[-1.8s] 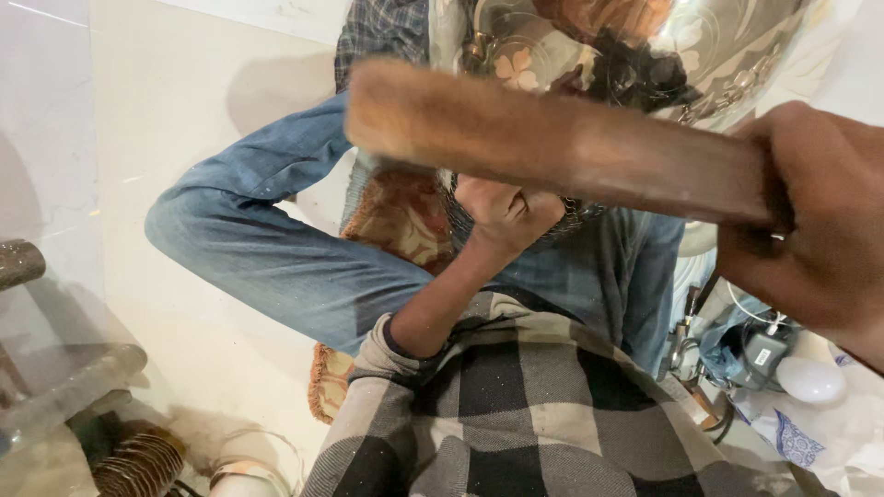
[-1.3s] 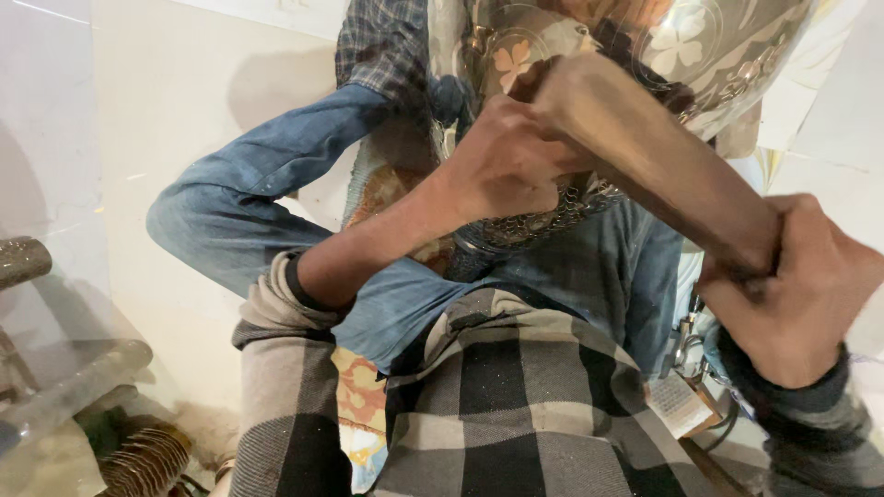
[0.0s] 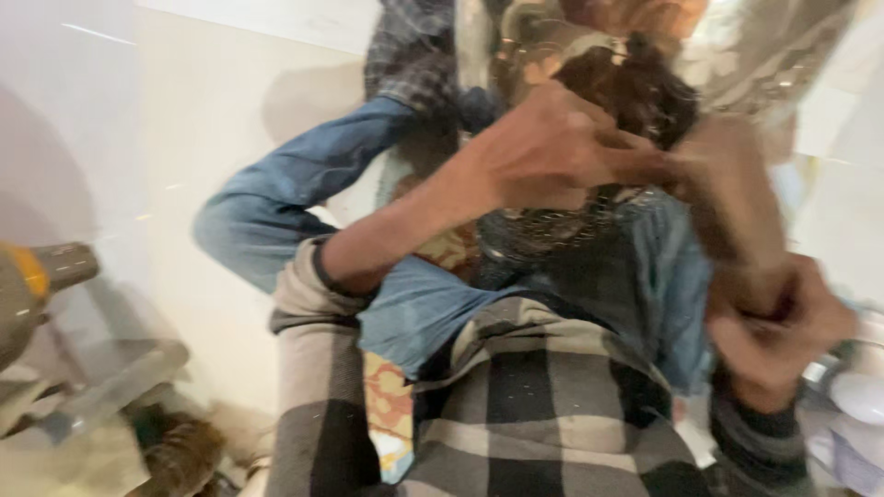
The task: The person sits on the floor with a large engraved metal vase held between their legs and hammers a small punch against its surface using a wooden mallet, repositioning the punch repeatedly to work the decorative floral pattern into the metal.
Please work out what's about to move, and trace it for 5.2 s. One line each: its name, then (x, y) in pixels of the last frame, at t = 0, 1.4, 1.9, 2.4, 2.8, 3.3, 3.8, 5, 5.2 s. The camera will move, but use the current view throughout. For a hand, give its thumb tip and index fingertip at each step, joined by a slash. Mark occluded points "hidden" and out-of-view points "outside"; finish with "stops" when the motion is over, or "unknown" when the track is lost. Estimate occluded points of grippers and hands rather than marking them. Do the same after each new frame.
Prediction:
wooden mallet stick: (735, 221) (596, 167) (541, 190) (541, 189) (609, 171) (861, 203) (719, 275) (636, 137) (622, 144)
small metal punch: hidden hidden hidden hidden hidden (659, 187) (668, 212) hidden hidden
left hand: (597, 155)/(685, 161) (542, 182)/(536, 189) (579, 199)/(567, 181) (576, 198)/(572, 166) (578, 178)/(588, 147) (571, 204)/(640, 165) (600, 180)/(667, 206) (565, 180)/(586, 154) (559, 186)/(577, 164)
right hand: (721, 266)/(754, 279) (765, 233)/(767, 166) (726, 232)/(715, 171) (713, 225)/(726, 174) (759, 237)/(756, 169) (738, 274)/(788, 278) (634, 286)/(646, 289) (785, 230)/(797, 159) (808, 228)/(794, 147)

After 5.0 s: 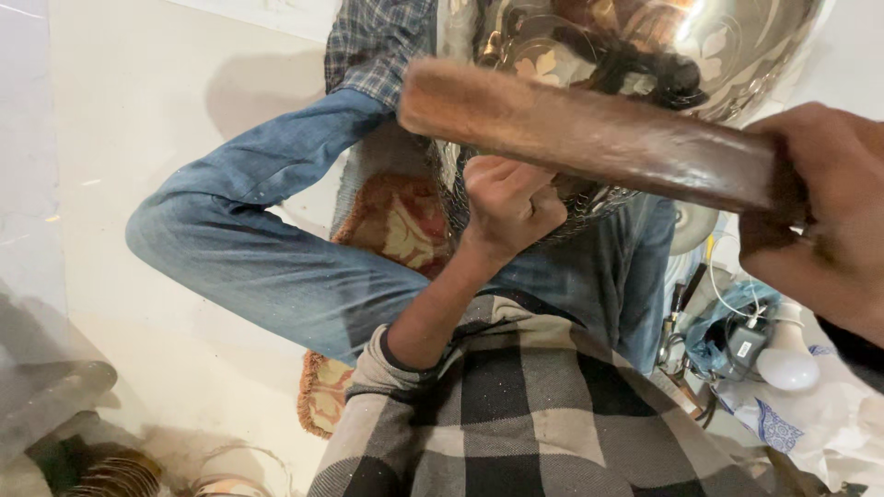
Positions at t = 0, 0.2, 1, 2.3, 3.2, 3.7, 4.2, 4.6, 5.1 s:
wooden mallet stick: (608, 141) (594, 147) (544, 185) (657, 234) (647, 198) (632, 174) (553, 188) (567, 154) (748, 200)
small metal punch: hidden hidden hidden (607, 211) (558, 178) (527, 158) (568, 167) (603, 175) (650, 186)
left hand: (539, 181)/(561, 156) (534, 187)/(553, 166) (529, 186)/(519, 177) (556, 183)/(620, 203) (548, 176)/(632, 182) (530, 153)/(535, 141) (579, 192)/(562, 154) (550, 178)/(570, 171) (574, 167)/(650, 170)
right hand: (740, 230)/(751, 165) (759, 229)/(749, 154) (706, 232)/(700, 181) (571, 278)/(602, 273) (628, 281)/(671, 267) (660, 263)/(694, 219) (710, 252)/(689, 181) (706, 247)/(714, 187) (668, 273)/(702, 263)

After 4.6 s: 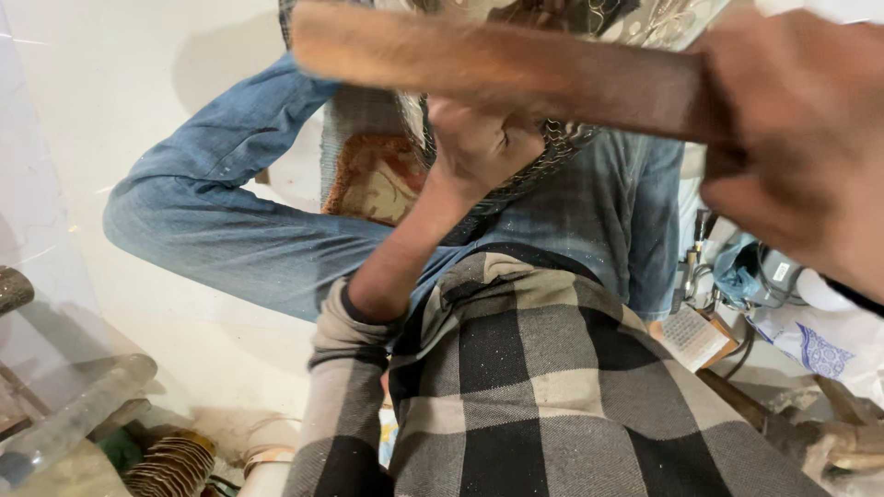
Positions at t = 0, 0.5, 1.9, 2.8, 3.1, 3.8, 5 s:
wooden mallet stick: (525, 72) (749, 94) (689, 188) (465, 57) (353, 166) (436, 114) (676, 126)
small metal punch: (570, 91) (624, 94) hidden hidden hidden hidden (615, 138)
left hand: (519, 107)/(538, 95) (539, 88)/(618, 73) (571, 75)/(635, 96) (509, 114)/(483, 78) (523, 126)/(506, 77) (549, 111)/(530, 65) (561, 113)/(634, 128)
right hand: (696, 155)/(694, 79) (663, 195)/(701, 178) (579, 176)/(599, 180) (649, 162)/(655, 63) (636, 144)/(602, 72) (660, 109)/(662, 44) (587, 201)/(618, 192)

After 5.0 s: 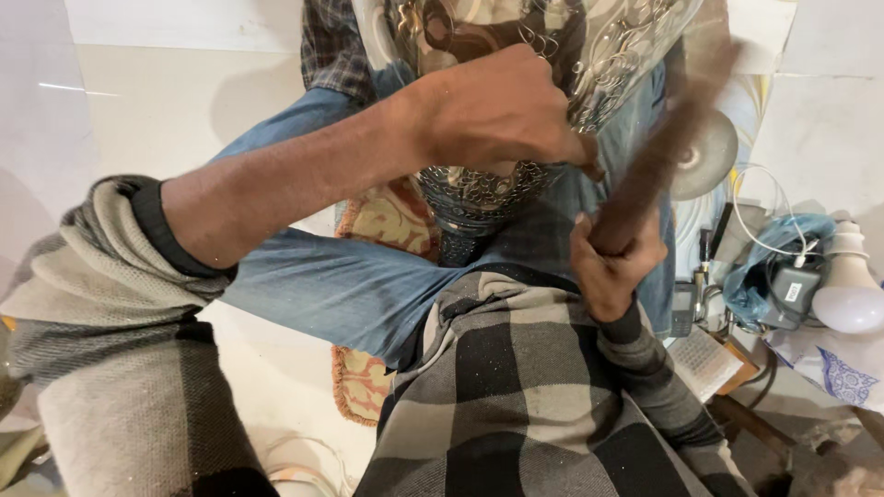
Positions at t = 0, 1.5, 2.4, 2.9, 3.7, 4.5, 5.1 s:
wooden mallet stick: (660, 152) (723, 90) (430, 174) (390, 190) (656, 98) (627, 192) (457, 114)
small metal punch: (587, 166) (464, 114) hidden hidden (595, 133) hidden hidden
left hand: (537, 145)/(603, 156) (487, 124)/(472, 98) (519, 161)/(499, 121) (526, 168)/(511, 122) (526, 124)/(580, 112) (515, 72)/(515, 15) (478, 142)/(482, 134)
right hand: (581, 224)/(609, 215) (583, 189)/(605, 184) (589, 157)/(595, 134) (611, 183)/(618, 140) (644, 190)/(712, 129) (557, 228)/(579, 218) (636, 175)/(614, 101)

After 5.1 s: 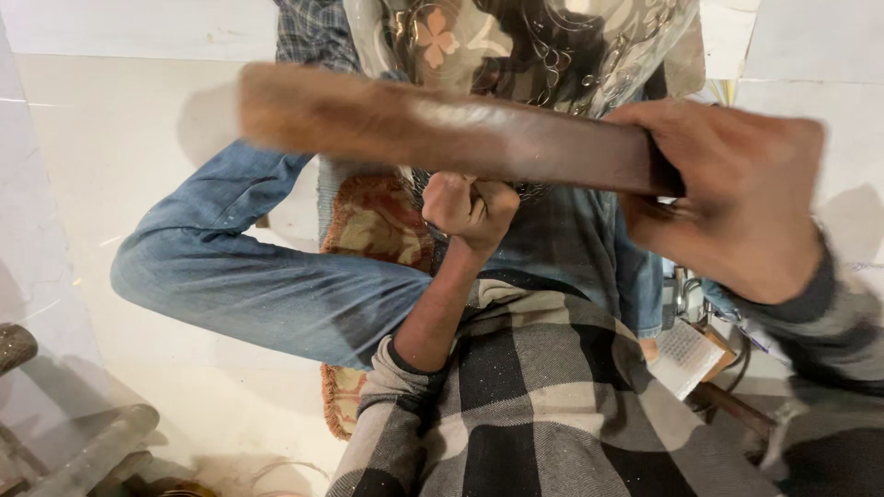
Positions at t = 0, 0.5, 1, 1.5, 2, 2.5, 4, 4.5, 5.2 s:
wooden mallet stick: (470, 135) (495, 176) (481, 139) (476, 206) (512, 157) (642, 204) (621, 165) (626, 180) (631, 138)
small metal punch: hidden hidden hidden hidden hidden hidden outside (529, 77) (570, 118)
left hand: (477, 157)/(482, 150) (522, 179)/(512, 143) (486, 159)/(483, 157) (511, 173)/(498, 141) (523, 178)/(525, 146) (509, 104)/(534, 113) (514, 43)/outside (502, 86)/(549, 46) (499, 139)/(571, 95)
right hand: (637, 188)/(619, 124) (669, 188)/(651, 127) (642, 196)/(622, 129) (619, 197)/(637, 166) (648, 192)/(653, 153) (587, 253)/(606, 249) (542, 244)/(556, 232) (542, 247)/(553, 239) (561, 221)/(584, 214)

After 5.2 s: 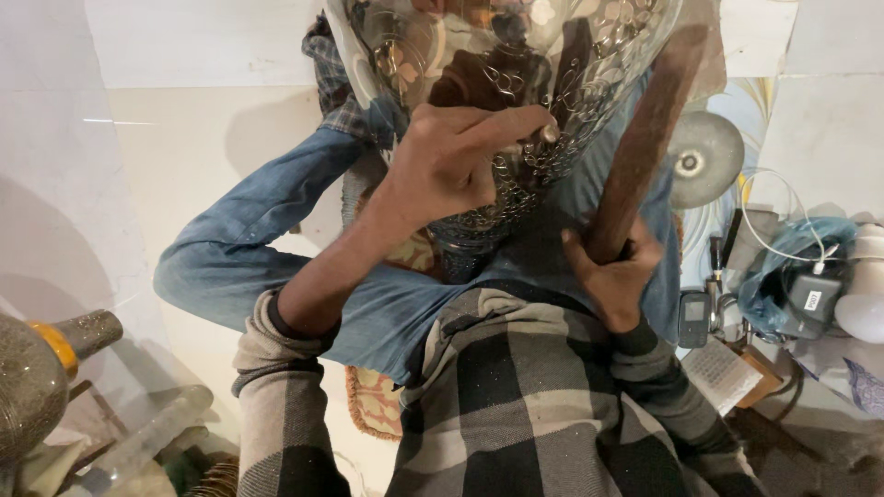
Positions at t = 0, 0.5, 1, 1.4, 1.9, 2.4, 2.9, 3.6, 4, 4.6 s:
wooden mallet stick: (645, 145) (579, 148) (717, 204) (645, 197) (691, 186) (676, 207) (738, 228) (561, 141) (549, 144) (481, 137)
small metal punch: (547, 134) (562, 153) (577, 170) (569, 188) (567, 150) (576, 180) (572, 176) hidden hidden hidden
left hand: (483, 155)/(541, 112) (489, 156)/(540, 132) (516, 160)/(582, 161) (516, 153)/(565, 164) (479, 137)/(566, 129) (513, 150)/(582, 155) (508, 166)/(580, 154) (484, 162)/(532, 135) (453, 154)/(462, 138) (485, 153)/(461, 137)
right hand: (571, 231)/(596, 225) (665, 250)/(678, 213) (602, 227)/(637, 216) (588, 237)/(597, 218) (556, 223)/(572, 232) (563, 234)/(584, 230) (597, 236)/(631, 227) (626, 240)/(645, 202) (684, 224)/(700, 186) (646, 219)/(610, 123)

